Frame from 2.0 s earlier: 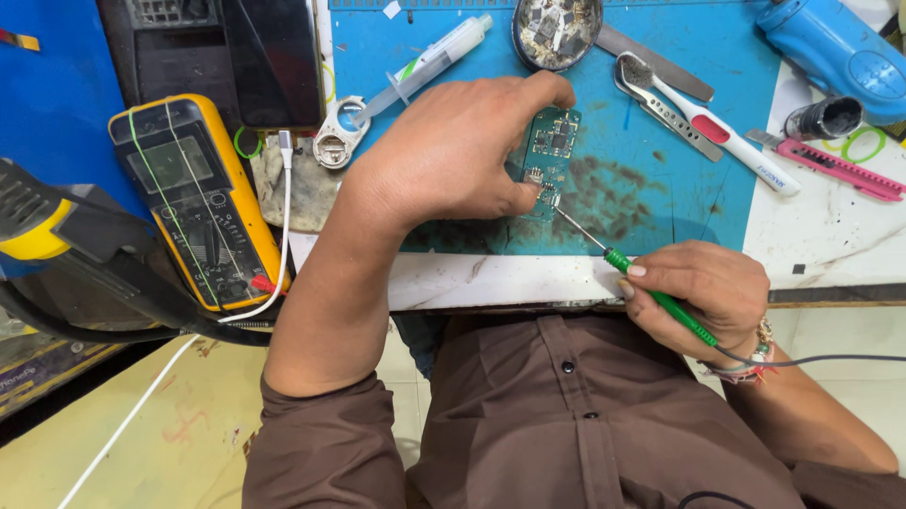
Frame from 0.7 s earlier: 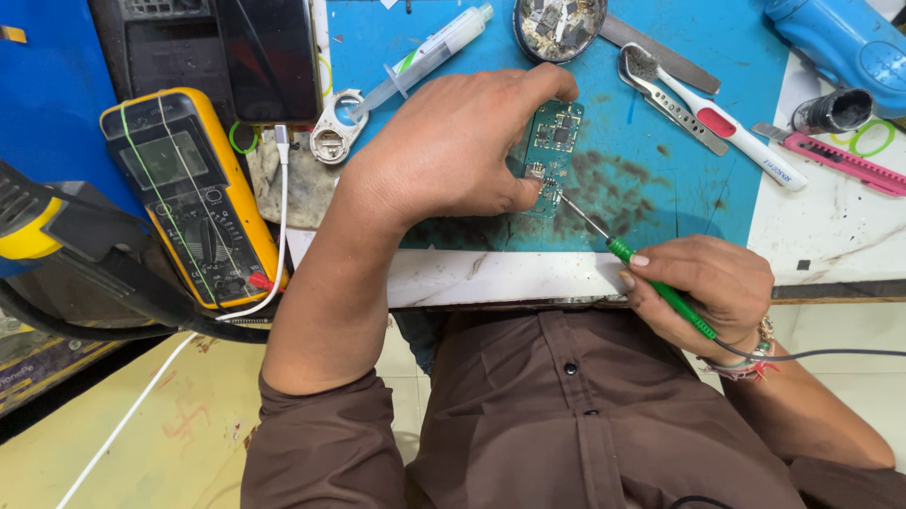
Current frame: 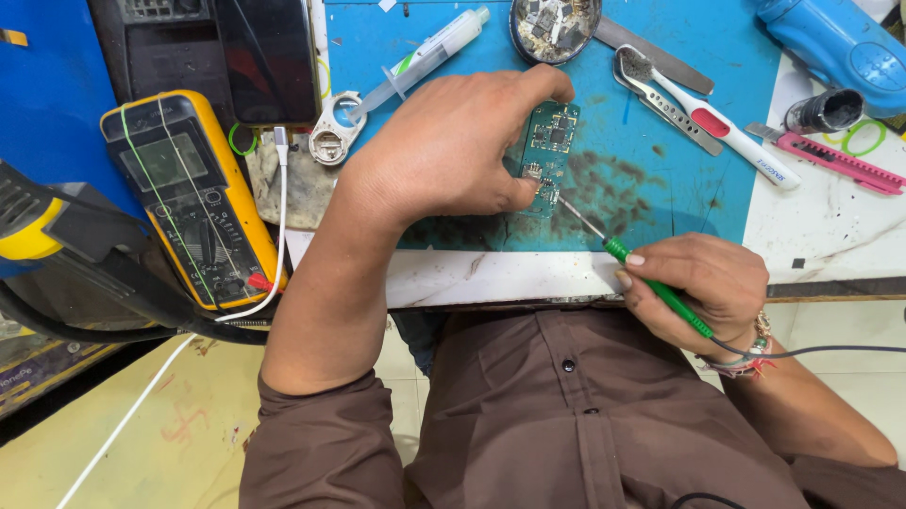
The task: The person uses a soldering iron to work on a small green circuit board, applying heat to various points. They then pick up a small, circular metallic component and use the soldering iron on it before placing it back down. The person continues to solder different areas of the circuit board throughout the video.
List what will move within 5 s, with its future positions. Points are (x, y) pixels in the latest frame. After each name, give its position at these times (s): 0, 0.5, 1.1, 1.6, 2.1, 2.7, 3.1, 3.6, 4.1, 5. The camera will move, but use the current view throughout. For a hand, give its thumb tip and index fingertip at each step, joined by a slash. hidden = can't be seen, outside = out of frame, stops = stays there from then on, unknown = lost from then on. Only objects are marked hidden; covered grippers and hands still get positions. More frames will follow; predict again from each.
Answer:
green-handled soldering iron: (636, 266) (651, 268) (654, 266) (643, 275) (636, 273) (638, 270) (638, 272) (637, 269) (636, 267) (673, 253)
right hand: (629, 278)/(636, 263) (639, 270)/(654, 261) (647, 265)/(662, 253) (635, 274)/(649, 263) (627, 282)/(636, 267) (629, 281)/(636, 267) (628, 280)/(636, 266) (627, 279)/(636, 266) (627, 275)/(637, 265) (665, 263)/(675, 245)

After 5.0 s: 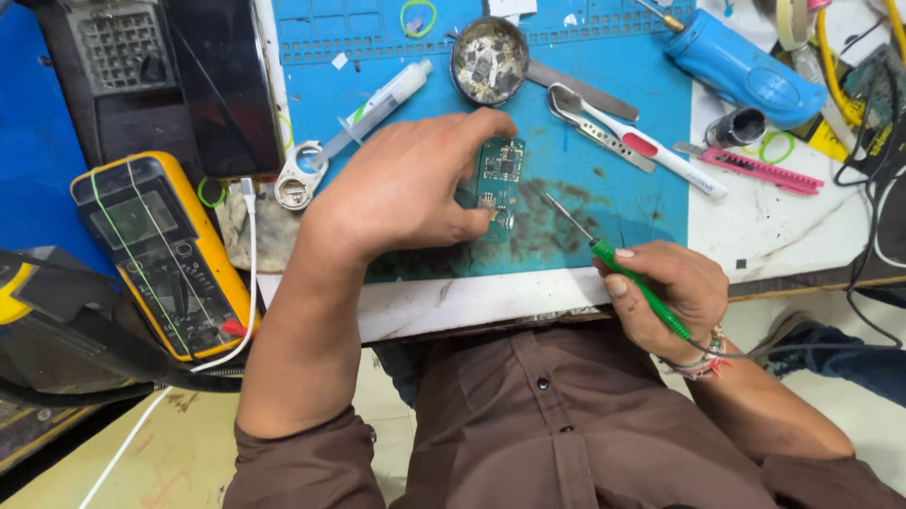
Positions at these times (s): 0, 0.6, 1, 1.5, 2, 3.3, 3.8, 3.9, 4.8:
green-handled soldering iron: (617, 266) (605, 289) (589, 295) stops
left hand: (478, 222)/(504, 131) (479, 246)/(478, 150) (488, 274)/(473, 259) (497, 267)/(486, 255) stops
right hand: (612, 276)/(617, 259) (598, 292)/(606, 276) (581, 296)/(589, 281) (573, 293)/(585, 281) stops

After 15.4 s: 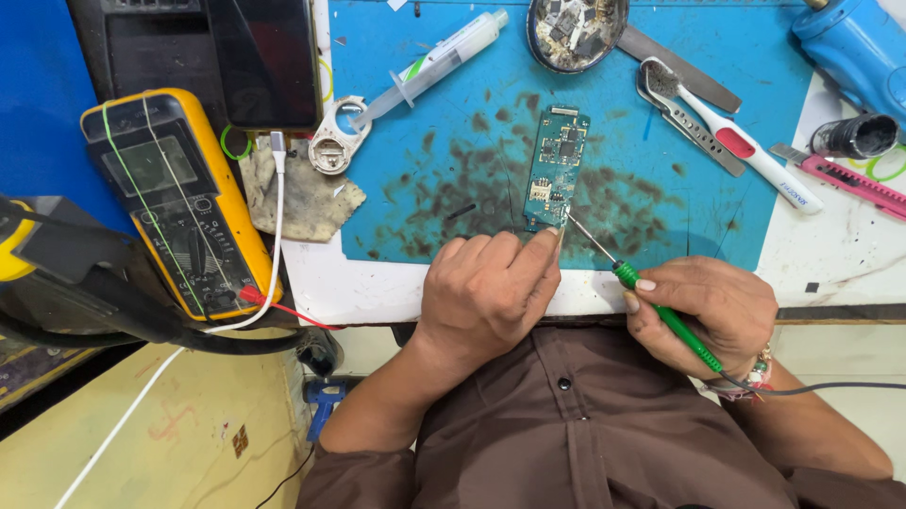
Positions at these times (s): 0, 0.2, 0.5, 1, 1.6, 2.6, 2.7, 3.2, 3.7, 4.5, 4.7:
small green circuit board: (556, 168) (557, 170) (563, 180) (561, 186) (556, 166) stops
left hand: (554, 255)/(551, 235) (555, 257)/(553, 237) (549, 273)/(547, 243) (493, 254)/(483, 219) (552, 248)/(548, 234) stops

